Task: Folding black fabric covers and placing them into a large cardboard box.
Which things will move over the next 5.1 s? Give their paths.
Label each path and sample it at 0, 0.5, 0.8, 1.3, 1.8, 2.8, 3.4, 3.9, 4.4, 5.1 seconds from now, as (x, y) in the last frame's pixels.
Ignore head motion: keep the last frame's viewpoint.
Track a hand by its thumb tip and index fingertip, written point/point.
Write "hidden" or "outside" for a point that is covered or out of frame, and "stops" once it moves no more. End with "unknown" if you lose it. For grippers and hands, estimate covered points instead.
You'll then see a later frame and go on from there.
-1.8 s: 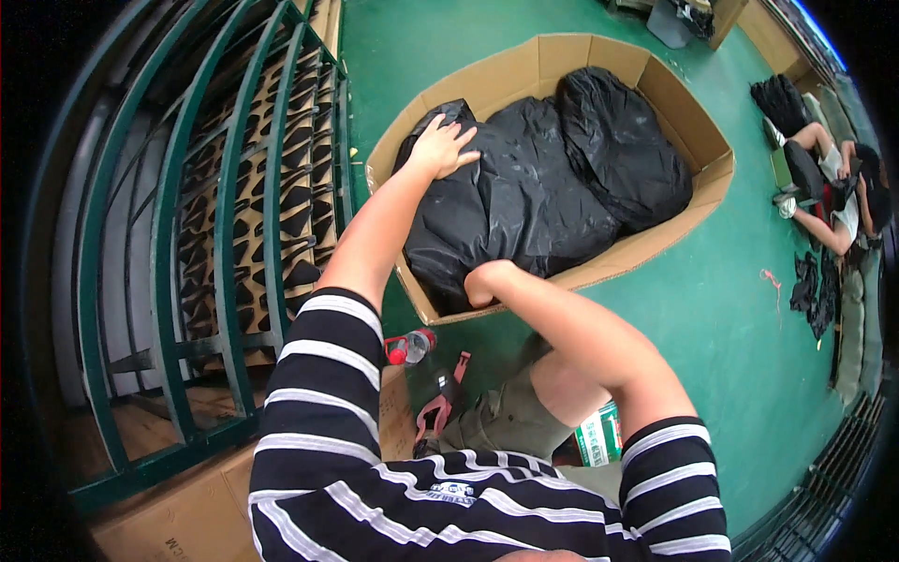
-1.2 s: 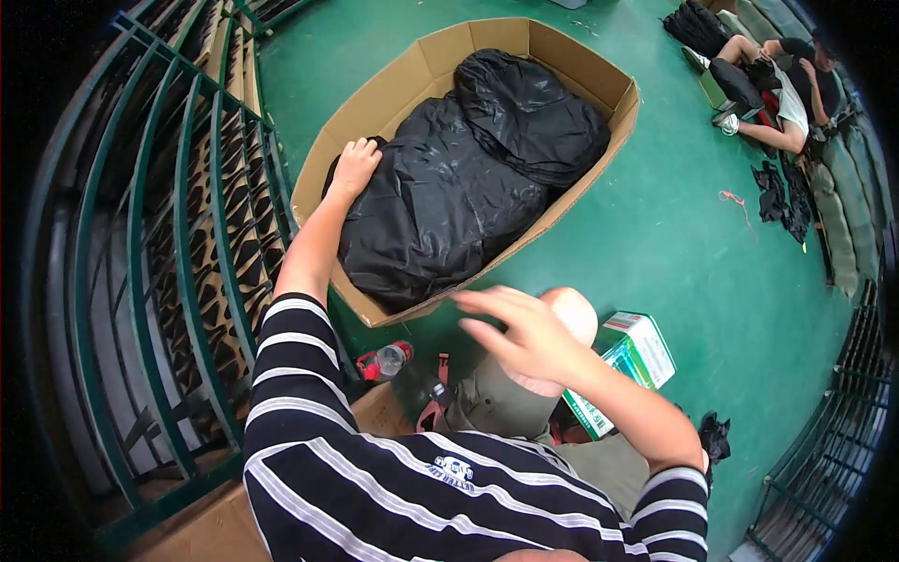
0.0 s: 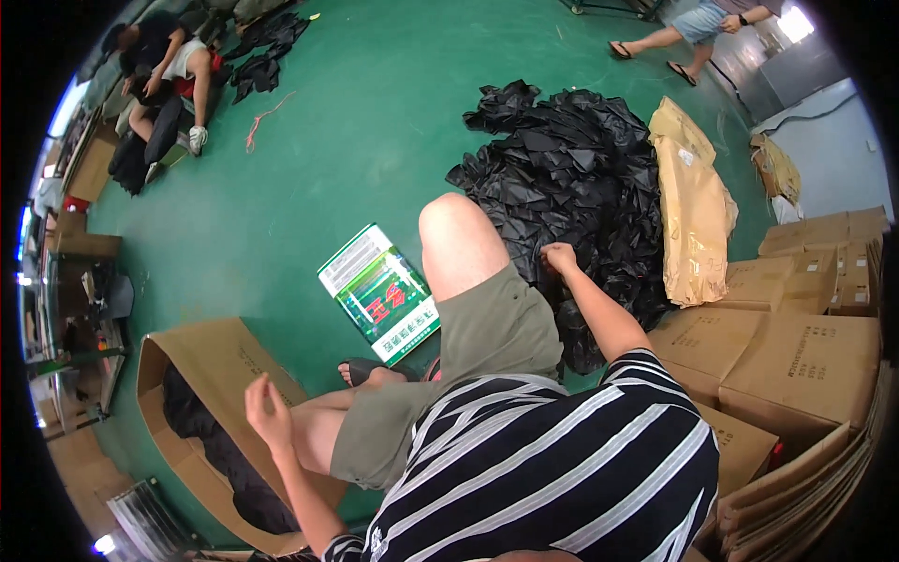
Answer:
black fabric cover: hidden (574, 192) (535, 193) (347, 338) (331, 311) (354, 331) (357, 338) (383, 369) (406, 377) (376, 282)
left hand: (268, 386)/(265, 378) (339, 389)/(334, 381) (386, 346)/(385, 335) (284, 305)/(330, 267) (297, 331)/(287, 317) (322, 362)/(299, 333) (340, 368)/(316, 330) (335, 373)/(342, 369) (365, 413)/(376, 396) (286, 272)/(279, 278)
right hand: (542, 249)/(541, 252) (583, 196)/(580, 206) (560, 161)/(552, 169) (409, 445)/(408, 428) (366, 271)/(358, 270) (388, 245)/(381, 248) (373, 295)/(371, 301) (438, 344)/(435, 345) (439, 347)/(445, 351) (377, 212)/(389, 207)

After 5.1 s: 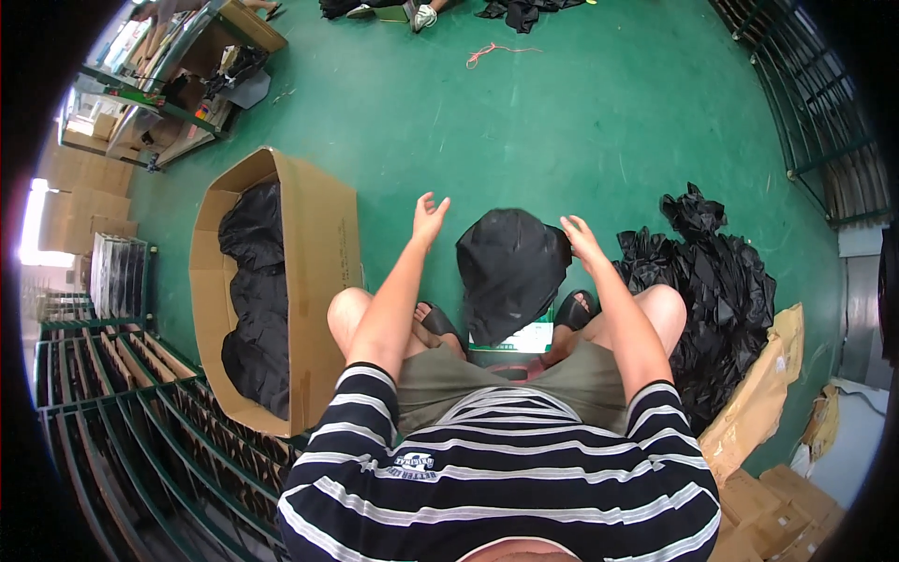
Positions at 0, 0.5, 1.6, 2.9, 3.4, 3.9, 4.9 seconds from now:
black fabric cover: (511, 270) (509, 260) (509, 280) (503, 284) stops
left hand: (448, 199)/(432, 196) (489, 284)/(459, 273) (461, 319)/(466, 319) (475, 333)/(481, 306) (492, 342)/(459, 309) (494, 351)/(476, 302) (495, 345)/(488, 325)
right hand: (562, 220)/(568, 221) (548, 272)/(560, 272) (551, 314)/(548, 319) (555, 323)/(560, 320) (526, 338)/(553, 305) (528, 344)/(552, 320) (523, 356)/(519, 340)

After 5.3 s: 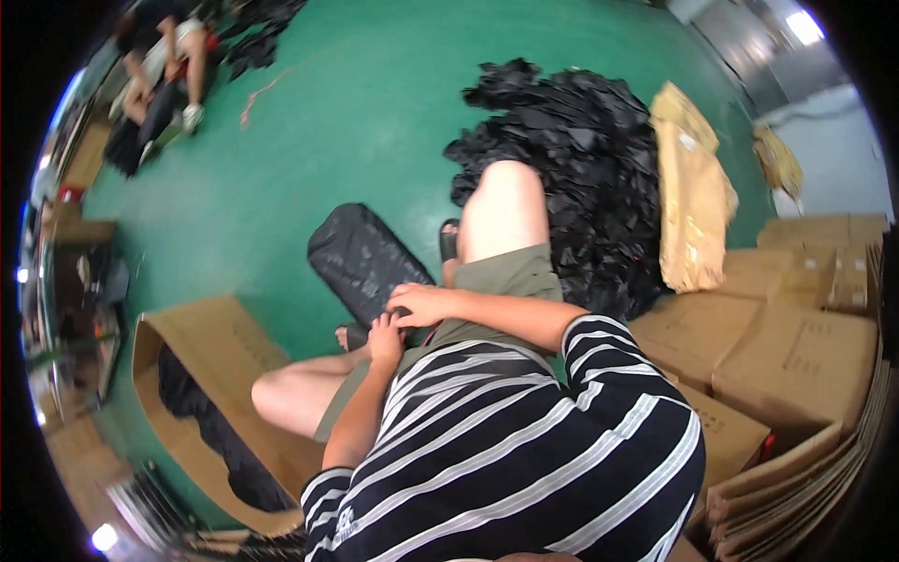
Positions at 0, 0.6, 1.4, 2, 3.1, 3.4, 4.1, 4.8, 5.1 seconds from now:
black fabric cover: hidden hidden (598, 208) (609, 204) (285, 377) (279, 400) (379, 265) (431, 251) (414, 228)
left hand: (401, 337)/(396, 318) (402, 340)/(395, 317) (401, 343)/(390, 318) (408, 342)/(398, 319) (262, 349)/(263, 307) (248, 396)/(242, 355) (409, 326)/(398, 286) (460, 354)/(423, 293) (432, 320)/(430, 295)
right hand: (403, 325)/(398, 311) (572, 230)/(579, 231) (586, 218)/(587, 217) (592, 223)/(596, 231) (361, 398)/(332, 394) (388, 380)/(336, 394) (411, 271)/(391, 255) (415, 300)/(404, 271) (391, 296)/(381, 263)

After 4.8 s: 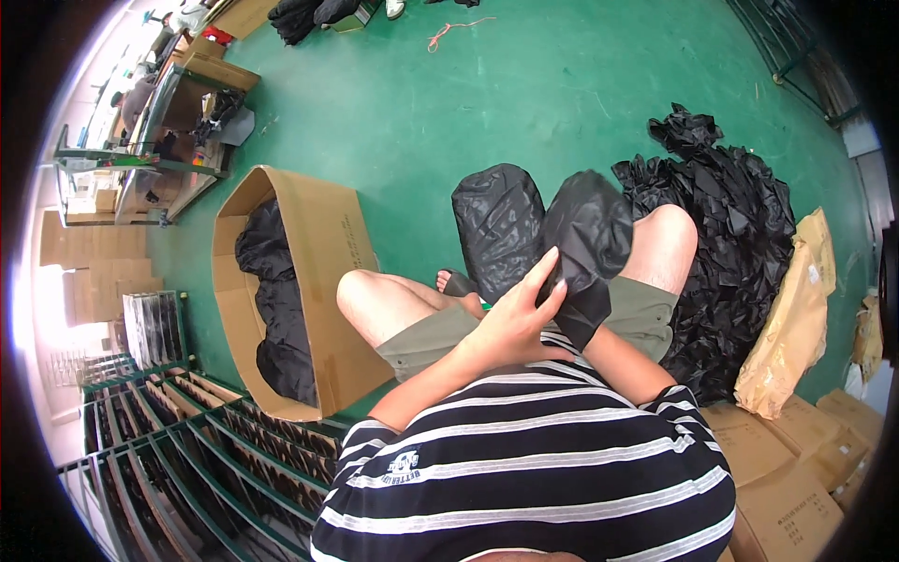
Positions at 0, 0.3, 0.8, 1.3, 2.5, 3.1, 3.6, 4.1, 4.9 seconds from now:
black fabric cover: (586, 250) (580, 222) (532, 255) (495, 280) (492, 323) (512, 346) (518, 297) (503, 277) (503, 238)
left hand: (568, 352)/(573, 283) (556, 310)/(577, 288) (475, 272)/(496, 262) (395, 252)/(430, 243) (466, 313)/(506, 305) (455, 345)/(491, 343) (420, 316)/(441, 322) (432, 262)/(453, 252) (475, 230)/(445, 208)
right hand: (544, 285)/(545, 254) (524, 269)/(528, 236) (572, 236)/(573, 203) (578, 249)/(574, 250) (548, 268)/(543, 278) (597, 311)/(577, 303) (601, 250)/(597, 250) (568, 231)/(563, 237) (531, 210)/(541, 205)

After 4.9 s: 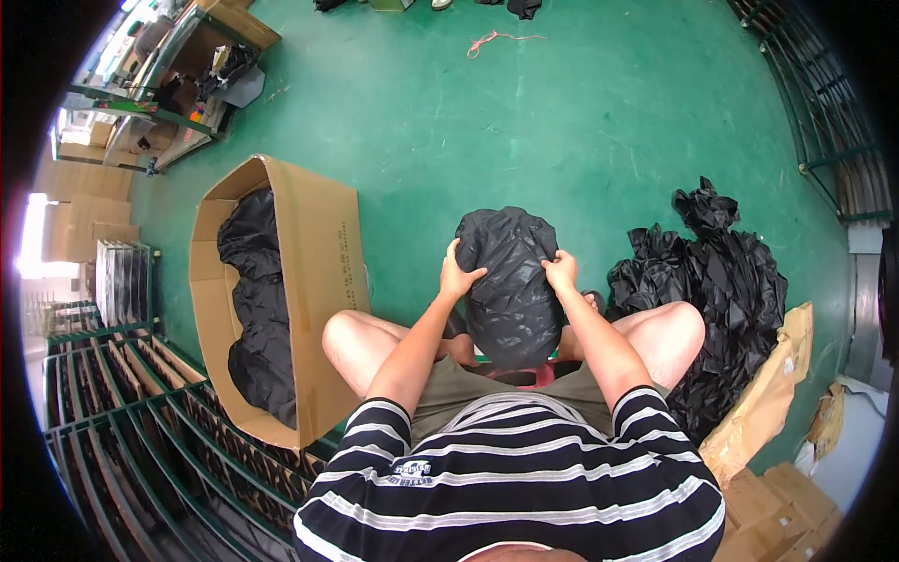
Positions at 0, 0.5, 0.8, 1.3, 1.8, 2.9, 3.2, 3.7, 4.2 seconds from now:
left hand: (482, 270)/(455, 239) (478, 320)/(459, 313) (478, 323)/(467, 318) (475, 330)/(465, 323) (479, 339)/(483, 311) (501, 359)/(503, 341) (507, 350)/(511, 341) (509, 345)/(510, 335) (502, 350)/(507, 340)
right hand: (543, 259)/(553, 257) (556, 316)/(565, 313) (561, 315)/(568, 310) (549, 324)/(559, 301) (537, 366)/(529, 326) (526, 356)/(530, 349) (531, 353)/(532, 346) (538, 347)/(539, 338) (532, 354)/(538, 347)

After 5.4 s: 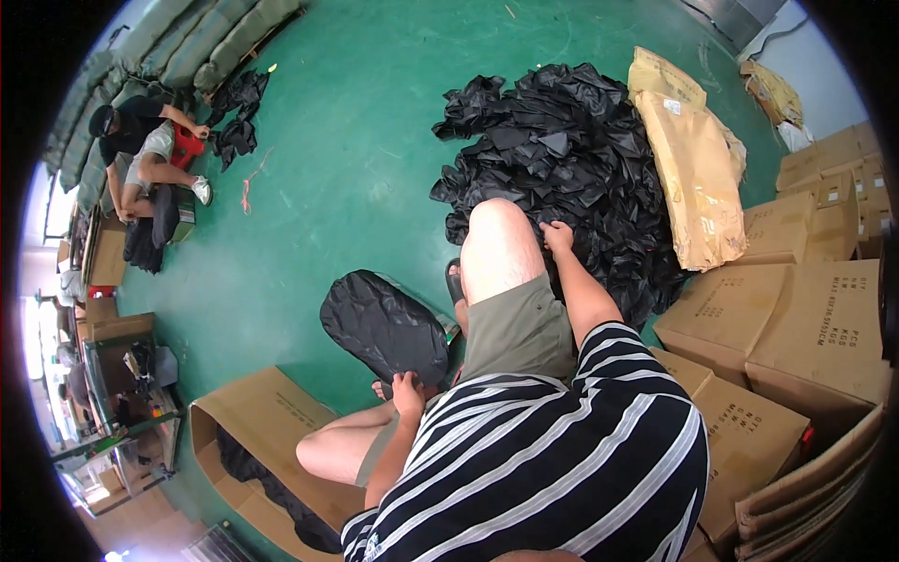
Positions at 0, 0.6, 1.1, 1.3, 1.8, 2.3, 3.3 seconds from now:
black fabric cover: hidden hidden hidden (564, 217) (549, 206) (340, 352) (344, 389)
left hand: (420, 386)/(415, 376) (422, 387)/(415, 376) (426, 386)/(415, 376) (429, 383)/(419, 374) (430, 381)/(420, 372) (340, 398)/(356, 377) (360, 409)/(340, 376)
right hand: (544, 226)/(553, 225) (553, 207)/(553, 211) (556, 214)/(554, 222) (549, 220)/(545, 231) (568, 162)/(566, 177) (382, 468)/(378, 448) (355, 344)/(340, 311)

